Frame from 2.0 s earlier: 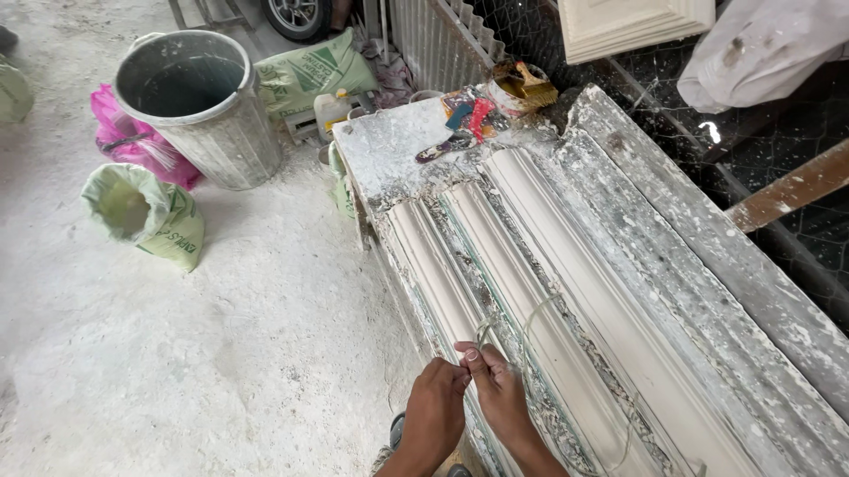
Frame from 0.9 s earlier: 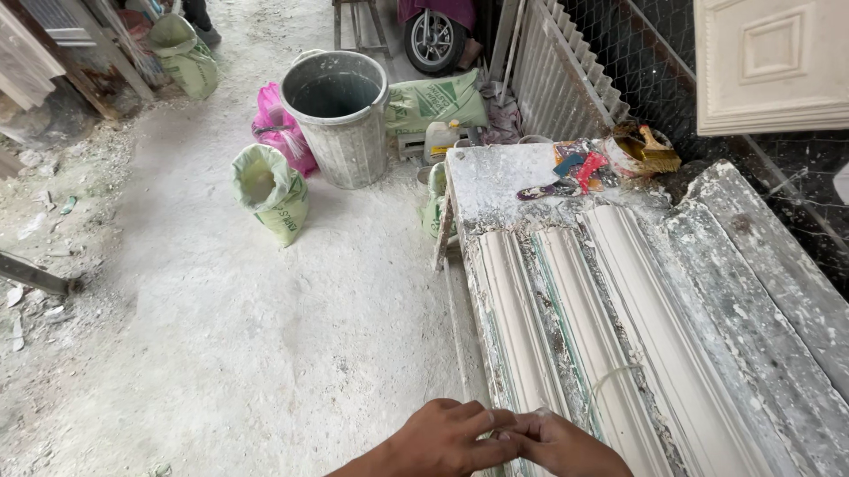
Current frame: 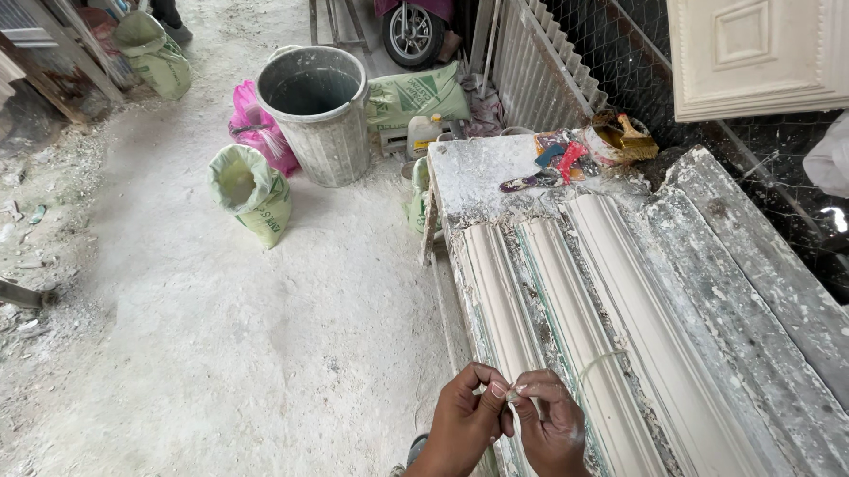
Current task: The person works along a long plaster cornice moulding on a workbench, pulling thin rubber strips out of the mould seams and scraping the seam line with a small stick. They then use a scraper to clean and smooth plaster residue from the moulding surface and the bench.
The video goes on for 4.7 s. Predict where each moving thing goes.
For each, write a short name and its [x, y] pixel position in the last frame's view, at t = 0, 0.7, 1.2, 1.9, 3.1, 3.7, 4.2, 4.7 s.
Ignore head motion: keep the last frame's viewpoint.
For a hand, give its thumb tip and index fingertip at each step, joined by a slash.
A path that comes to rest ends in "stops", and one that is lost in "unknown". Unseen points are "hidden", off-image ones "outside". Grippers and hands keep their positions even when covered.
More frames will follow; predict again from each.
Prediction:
thin pale green strip: [512, 394] [526, 398] [546, 423] [504, 422] [433, 375] [435, 375] [433, 378] [426, 385]
left hand: [503, 382]/[503, 391] [521, 404]/[524, 398] [544, 423]/[550, 430] [503, 422]/[501, 426] [413, 386]/[419, 390] [416, 379]/[421, 386] [417, 386]/[415, 401] [410, 368]/[420, 367]
right hand: [512, 397]/[522, 388] [530, 401]/[534, 397] [550, 424]/[552, 416] [509, 428]/[506, 423] [426, 384]/[428, 364] [427, 383]/[421, 374] [446, 379]/[441, 388] [453, 362]/[441, 363]

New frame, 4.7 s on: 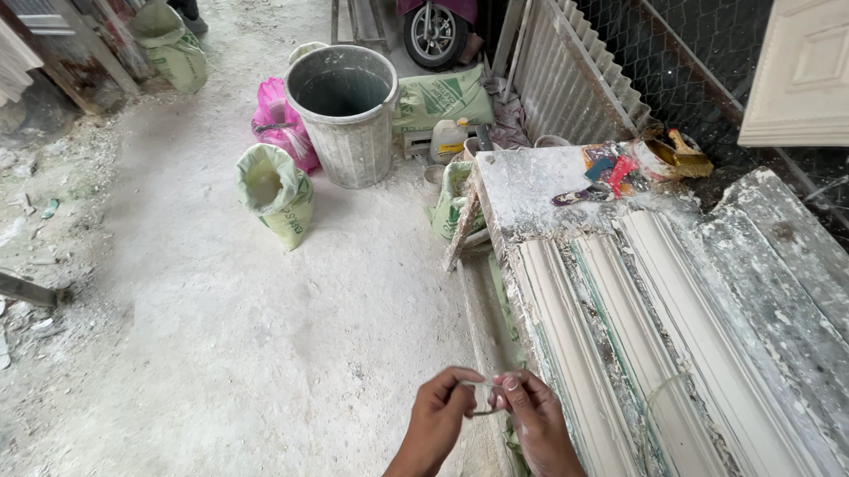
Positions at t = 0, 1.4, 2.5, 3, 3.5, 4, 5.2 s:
thin pale green strip: [486, 405] outside outside outside [692, 438] stops
thin pale green strip: [657, 391] [657, 391] [657, 391] [657, 391] [657, 391] [657, 391] outside
left hand: [470, 388]/[480, 387] outside outside outside [614, 442]/[616, 439] [587, 409]/[587, 398] outside
right hand: [512, 382]/[497, 381] outside outside outside outside outside outside

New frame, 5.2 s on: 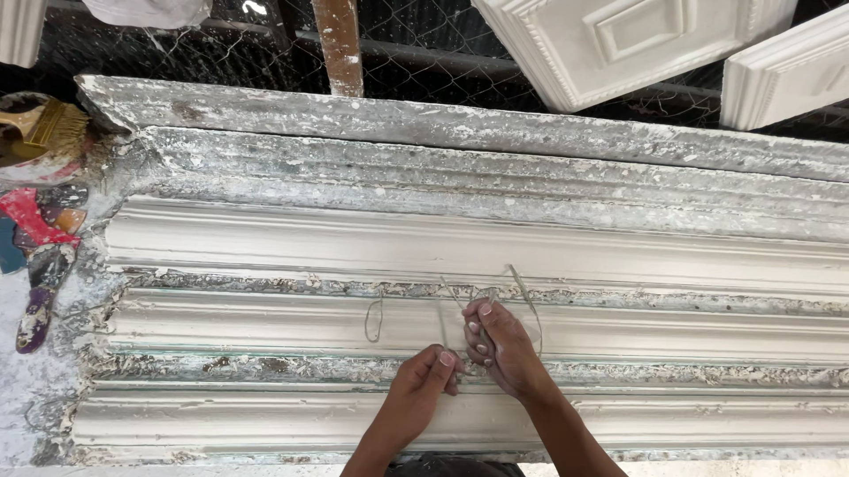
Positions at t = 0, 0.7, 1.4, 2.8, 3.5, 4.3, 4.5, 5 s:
thin pale green strip: [444, 334] [467, 338] [427, 375] [454, 323] [483, 353] [481, 349] [483, 353] [468, 330]
left hand: [450, 358]/[462, 372] [459, 360]/[459, 374] [409, 381]/[415, 367] [448, 362]/[445, 351] [473, 385]/[479, 382] [467, 341]/[471, 346] [471, 348]/[470, 349] [461, 341]/[465, 334]
right hand: [488, 305]/[470, 314] [472, 316]/[457, 329] [443, 376]/[435, 383] [451, 330]/[441, 334] [474, 378]/[468, 374] [480, 347]/[496, 340] [483, 350]/[501, 348] [476, 334]/[478, 329]

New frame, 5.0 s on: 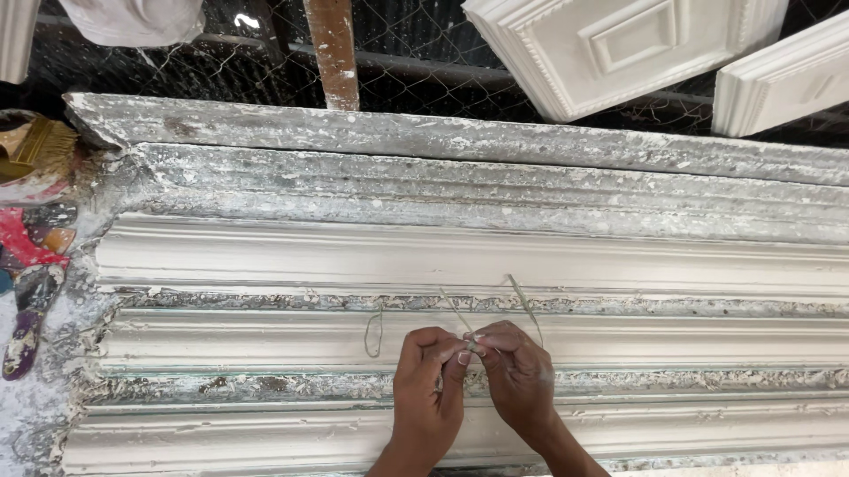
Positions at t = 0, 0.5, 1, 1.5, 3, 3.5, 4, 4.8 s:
thin pale green strip: [471, 344] [469, 339] [470, 337] [477, 338] [476, 335] [486, 351] [472, 330] [450, 330]
left hand: [464, 355]/[468, 347] [461, 341]/[470, 347] [466, 340]/[471, 347] [474, 350]/[477, 338] [452, 336]/[465, 334] [484, 374]/[496, 368] [436, 333]/[453, 340] [424, 320]/[438, 317]
right hand: [478, 347]/[480, 341] [473, 343]/[474, 334] [475, 342]/[474, 337] [488, 338]/[482, 336] [504, 334]/[492, 330] [515, 328]/[510, 324] [506, 325]/[511, 327] [482, 341]/[493, 340]

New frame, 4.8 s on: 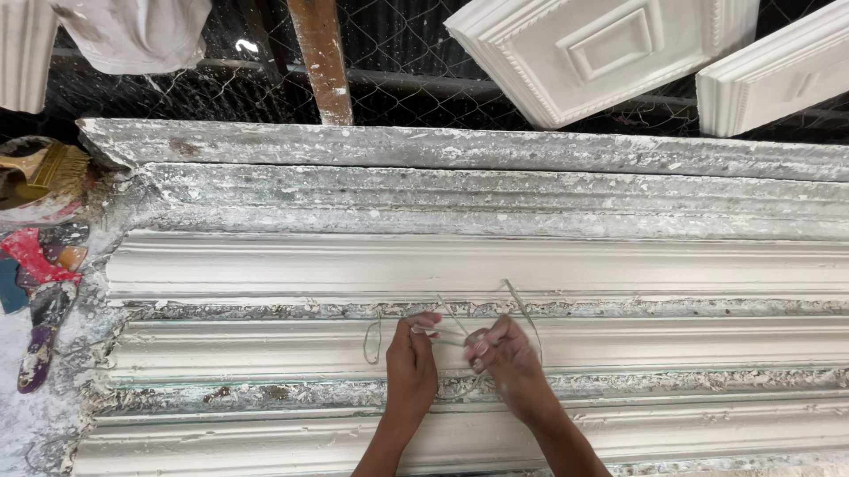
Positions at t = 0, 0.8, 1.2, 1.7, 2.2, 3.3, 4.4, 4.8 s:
thin pale green strip: [448, 335] [447, 344] [465, 340] [468, 350] [468, 345] [477, 353] [437, 399] [357, 334]
left hand: [422, 326]/[436, 323] [429, 328]/[430, 326] [437, 344]/[458, 352] [459, 344]/[454, 349] [437, 353]/[448, 364] [470, 373]/[469, 382] [416, 405]/[422, 407] [365, 355]/[361, 350]
right hand: [480, 346]/[491, 345] [468, 354]/[479, 348] [494, 326]/[500, 324] [490, 339]/[497, 332] [494, 332]/[496, 330] [492, 333]/[496, 330] [469, 366]/[467, 368] [468, 336]/[477, 321]

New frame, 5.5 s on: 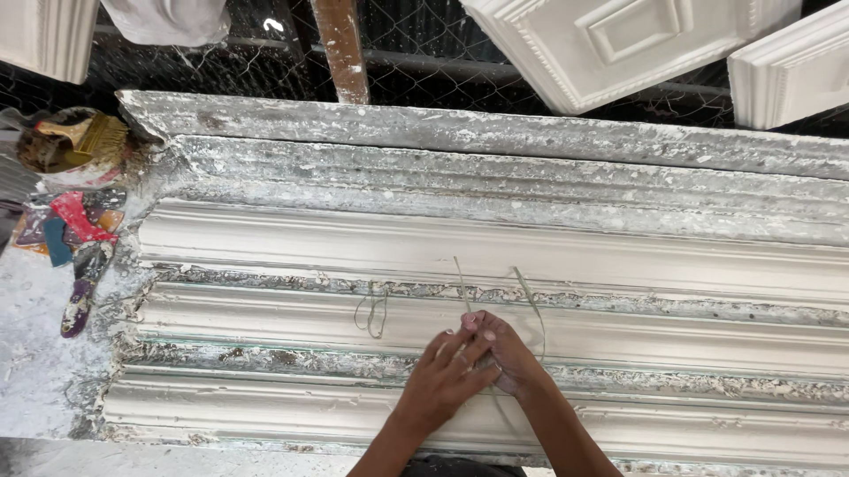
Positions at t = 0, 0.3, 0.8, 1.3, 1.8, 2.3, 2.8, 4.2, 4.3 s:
thin pale green strip: [474, 325] [494, 338] [537, 377] [570, 330] [570, 334] [565, 339] [544, 361] [562, 328] [575, 333]
left hand: [478, 373]/[495, 360] [490, 387]/[509, 374] [507, 382]/[514, 374] [513, 341]/[520, 347] [510, 338]/[517, 352] [505, 343]/[505, 314] [476, 352]/[488, 341] [518, 364]/[524, 355] [526, 371]/[530, 370]
right hand: [473, 320]/[471, 325] [485, 319]/[480, 323] [513, 316]/[504, 316] [535, 305]/[520, 312] [528, 314]/[507, 319] [511, 325]/[503, 329] [505, 350]/[491, 344] [505, 334]/[496, 338] [511, 351]/[500, 348]

